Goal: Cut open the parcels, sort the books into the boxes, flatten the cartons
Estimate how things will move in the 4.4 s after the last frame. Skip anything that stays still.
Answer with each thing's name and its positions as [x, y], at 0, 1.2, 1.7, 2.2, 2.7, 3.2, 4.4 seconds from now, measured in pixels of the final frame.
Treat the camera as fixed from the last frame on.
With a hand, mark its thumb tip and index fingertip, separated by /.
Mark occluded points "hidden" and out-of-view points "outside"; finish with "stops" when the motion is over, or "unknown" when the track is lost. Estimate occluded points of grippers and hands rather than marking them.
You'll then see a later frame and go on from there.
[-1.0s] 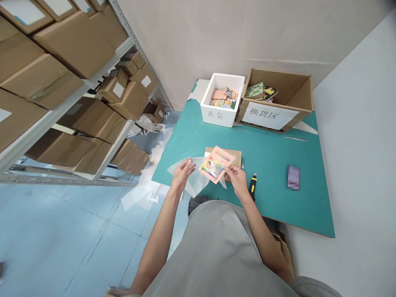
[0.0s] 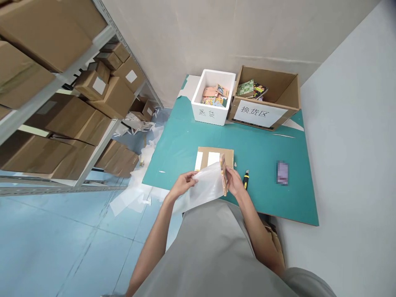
pink illustrated book: [224, 175] [215, 154] [225, 107] [238, 113] [226, 121] [240, 115] [229, 127]
right hand: [225, 167]/[223, 166] [223, 154]/[222, 153] [235, 120]/[237, 110] [238, 135]/[232, 127] [235, 133]/[235, 117] [231, 139]/[223, 136] [244, 134]/[236, 131]

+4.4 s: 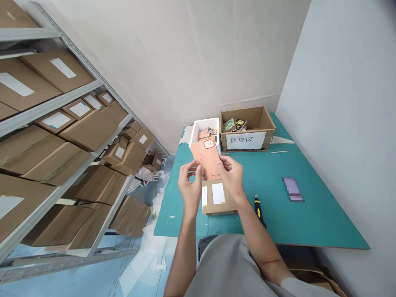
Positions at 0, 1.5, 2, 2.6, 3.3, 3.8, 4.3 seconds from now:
pink illustrated book: [207, 158] [215, 161] [201, 160] [183, 170] [210, 175] [224, 193] [217, 172]
left hand: [202, 167]/[201, 162] [217, 181]/[217, 174] [191, 170]/[190, 165] [189, 170]/[191, 166] [196, 176]/[193, 174] [215, 193]/[212, 188] unknown
right hand: [217, 160]/[213, 159] [211, 159]/[202, 161] [209, 160]/[205, 157] [185, 185]/[178, 182] [218, 169]/[212, 165] [231, 187]/[229, 185] [222, 168]/[221, 164]

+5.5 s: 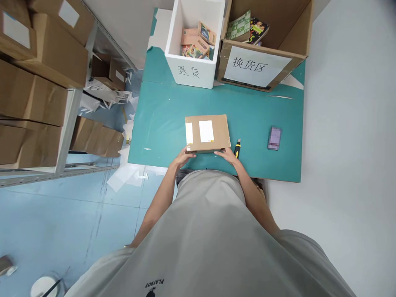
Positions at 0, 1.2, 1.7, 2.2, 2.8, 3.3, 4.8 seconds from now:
brown carton with two white labels: [207, 133] [210, 142] [209, 142] [209, 140] [205, 142] [205, 145] [224, 208]
left hand: [197, 156]/[196, 146] [187, 136]/[195, 144] [198, 135]/[199, 137] [198, 136]/[193, 127] [190, 128]/[188, 128] [196, 135]/[184, 128] [210, 197]/[213, 190]
right hand: [214, 153]/[215, 144] [232, 140]/[227, 146] [221, 136]/[220, 137] [222, 136]/[222, 133] [221, 131]/[217, 126] [217, 132]/[219, 125] [209, 241]/[212, 233]

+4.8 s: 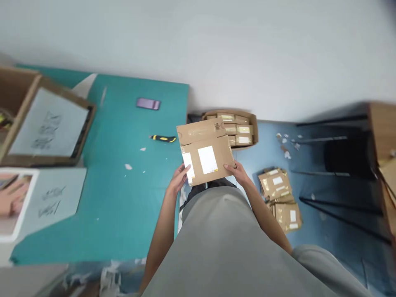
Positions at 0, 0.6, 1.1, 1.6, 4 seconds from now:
brown carton with two white labels: [206, 152] [278, 177] [322, 198] [315, 197] hidden
left hand: [191, 167]/[191, 163] [280, 181]/[270, 177] [318, 199]/[316, 196] [296, 192]/[290, 190] unknown
right hand: [225, 166]/[224, 162] [290, 199]/[289, 198] [329, 223]/[326, 222] [309, 218]/[306, 219] unknown

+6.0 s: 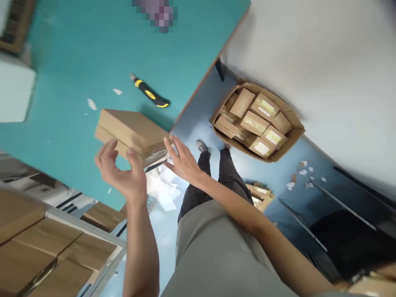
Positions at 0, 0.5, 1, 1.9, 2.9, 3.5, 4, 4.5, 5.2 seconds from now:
taped brown parcel: [132, 138] [121, 162] [121, 162] [121, 162] [121, 162] [121, 162] [121, 162] [121, 162] [108, 128]
taped brown parcel: [226, 127] [227, 126] [232, 129] [123, 142] hidden hidden [119, 140] [110, 147] [84, 120]
taped brown parcel with white labels: [242, 102] [242, 102] [242, 102] hidden [244, 103] [236, 112] [213, 147] [71, 217] [77, 158]
left hand: [134, 151]/[119, 140] [223, 131]/[223, 124] [225, 130]/[222, 122] [114, 137]/[94, 129] [241, 121]/[239, 111] [239, 126]/[231, 119] [220, 180]/[200, 172] [104, 217]/[88, 230] [100, 165]/[79, 172]
right hand: [164, 161]/[163, 138] [233, 136]/[237, 133] [235, 135]/[236, 134] [130, 174]/[141, 152] [252, 149]/[247, 149] [248, 155]/[243, 156] [227, 179]/[226, 164] [127, 162]/[135, 126] [111, 147]/[116, 105]

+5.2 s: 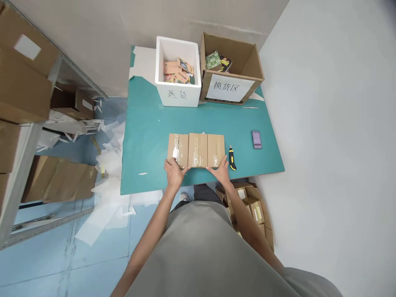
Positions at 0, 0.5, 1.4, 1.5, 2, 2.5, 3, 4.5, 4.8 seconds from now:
taped brown parcel: [198, 150] [200, 115] stops
taped brown parcel: [216, 151] [217, 114] stops
taped brown parcel with white labels: [178, 151] [183, 116] [191, 157] [192, 163] [190, 163] [191, 165] [190, 165] [185, 163] [186, 167]
left hand: [188, 167]/[176, 159] [195, 132]/[182, 123] [181, 174]/[181, 161] [173, 180]/[176, 164] [175, 177]/[171, 171] [176, 181]/[176, 177] [171, 173]/[170, 170] [169, 178]/[169, 175] [170, 173]/[169, 173]
right hand: [206, 166]/[226, 155] [210, 128]/[226, 119] [204, 163]/[212, 151] [201, 171]/[205, 159] [204, 165]/[204, 160] [210, 170]/[207, 169] [207, 164]/[207, 162] [204, 167]/[203, 166] [203, 162]/[203, 164]

